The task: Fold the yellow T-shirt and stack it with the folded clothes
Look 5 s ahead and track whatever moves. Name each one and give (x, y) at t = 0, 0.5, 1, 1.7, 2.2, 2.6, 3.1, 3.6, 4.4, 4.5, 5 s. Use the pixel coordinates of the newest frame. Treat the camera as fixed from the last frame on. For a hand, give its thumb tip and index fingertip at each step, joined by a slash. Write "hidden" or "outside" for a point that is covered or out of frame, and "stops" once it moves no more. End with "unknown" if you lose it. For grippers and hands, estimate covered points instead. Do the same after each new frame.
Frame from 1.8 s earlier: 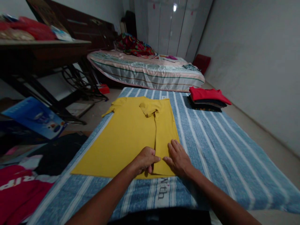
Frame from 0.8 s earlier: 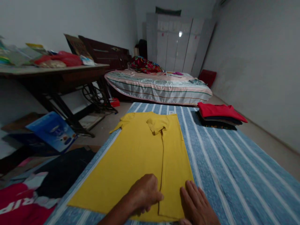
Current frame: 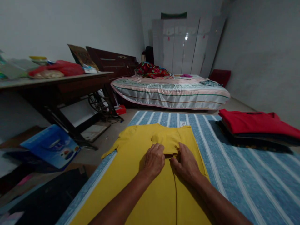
left hand: (160, 155)/(164, 153) (164, 150)/(166, 148) (173, 154)/(173, 153) (171, 151)/(171, 149) (177, 155)/(172, 153) (177, 159)/(173, 158) (171, 160)/(175, 161) (175, 164)/(176, 165) (155, 135)/(155, 131) (152, 134)/(153, 131) (173, 149)/(169, 141)
right hand: (174, 157)/(177, 143) (178, 156)/(178, 151) (179, 155)/(178, 155) (181, 156)/(180, 158) (182, 157)/(179, 158) (183, 158)/(181, 154) (184, 158)/(179, 150) (180, 155)/(180, 156) (173, 160)/(174, 149) (173, 160)/(174, 149) (172, 163)/(174, 151)

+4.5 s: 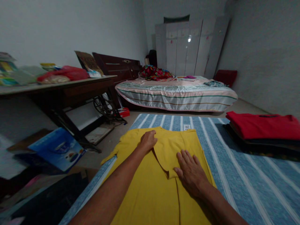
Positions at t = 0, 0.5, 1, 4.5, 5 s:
yellow T-shirt: (157, 178) (158, 179) (158, 181) (151, 197) (150, 204)
left hand: (155, 139)/(156, 135) (177, 156)/(172, 146) (173, 155)/(168, 146) outside outside
right hand: (176, 168)/(178, 155) (176, 172)/(178, 157) (177, 173)/(179, 159) (187, 175)/(189, 162) (187, 175)/(189, 162)

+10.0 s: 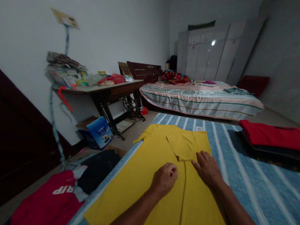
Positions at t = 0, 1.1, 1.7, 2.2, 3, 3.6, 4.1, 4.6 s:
left hand: (174, 174)/(177, 174) (174, 171)/(176, 173) (174, 171)/(176, 172) (174, 173)/(176, 174) (175, 174)/(177, 175) (169, 166)/(171, 167) (145, 139)/(142, 142) (146, 137)/(144, 137)
right hand: (194, 161)/(197, 154) (195, 158)/(197, 153) (220, 151)/(220, 152) (218, 153)/(218, 154) (218, 153)/(218, 154) (217, 154)/(217, 154) (215, 155)/(217, 155) (214, 155)/(215, 155)

